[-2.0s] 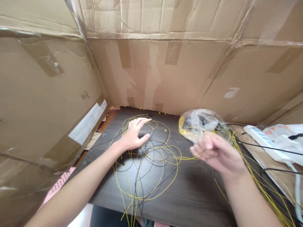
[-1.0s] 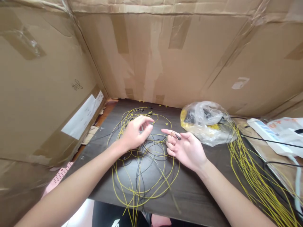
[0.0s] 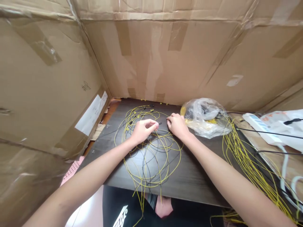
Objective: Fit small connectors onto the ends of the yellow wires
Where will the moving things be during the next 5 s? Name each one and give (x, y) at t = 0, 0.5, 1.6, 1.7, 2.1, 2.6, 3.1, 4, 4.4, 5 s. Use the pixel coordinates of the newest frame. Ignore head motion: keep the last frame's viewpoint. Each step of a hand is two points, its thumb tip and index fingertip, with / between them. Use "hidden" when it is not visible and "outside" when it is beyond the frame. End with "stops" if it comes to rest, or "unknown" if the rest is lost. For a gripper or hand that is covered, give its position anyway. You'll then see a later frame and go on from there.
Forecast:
yellow wire with black end: (167, 154) (169, 156) (169, 160) stops
left hand: (158, 125)/(158, 126) (160, 128)/(160, 130) (162, 133)/(163, 131) (162, 132)/(163, 131) (161, 132)/(164, 131) (162, 133)/(163, 132) stops
right hand: (168, 120)/(166, 122) (164, 131)/(160, 132) (165, 132)/(162, 133) stops

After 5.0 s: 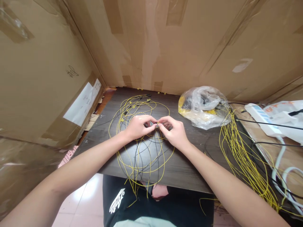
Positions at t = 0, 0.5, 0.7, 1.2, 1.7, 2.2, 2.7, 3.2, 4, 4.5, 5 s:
right hand: (159, 124)/(158, 124) (158, 125)/(159, 125) (158, 124)/(159, 124) (160, 123)/(159, 125) (159, 123)/(157, 126) (158, 125)/(157, 126) (158, 124)/(157, 125) (159, 123)/(158, 129) (160, 123)/(162, 131) (159, 125)/(159, 127) (160, 123)/(161, 130)

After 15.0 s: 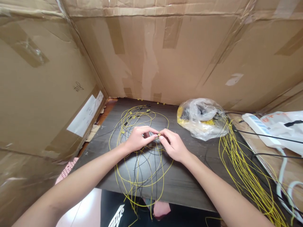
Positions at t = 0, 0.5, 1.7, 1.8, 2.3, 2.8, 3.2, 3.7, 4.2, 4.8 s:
right hand: (160, 136)/(159, 140) (160, 134)/(164, 144) (160, 135)/(161, 143) (159, 136)/(159, 142) (159, 138)/(157, 139) (159, 137)/(158, 136) (160, 135)/(159, 140) (159, 137)/(159, 143) (160, 135)/(160, 142) (158, 137)/(157, 137)

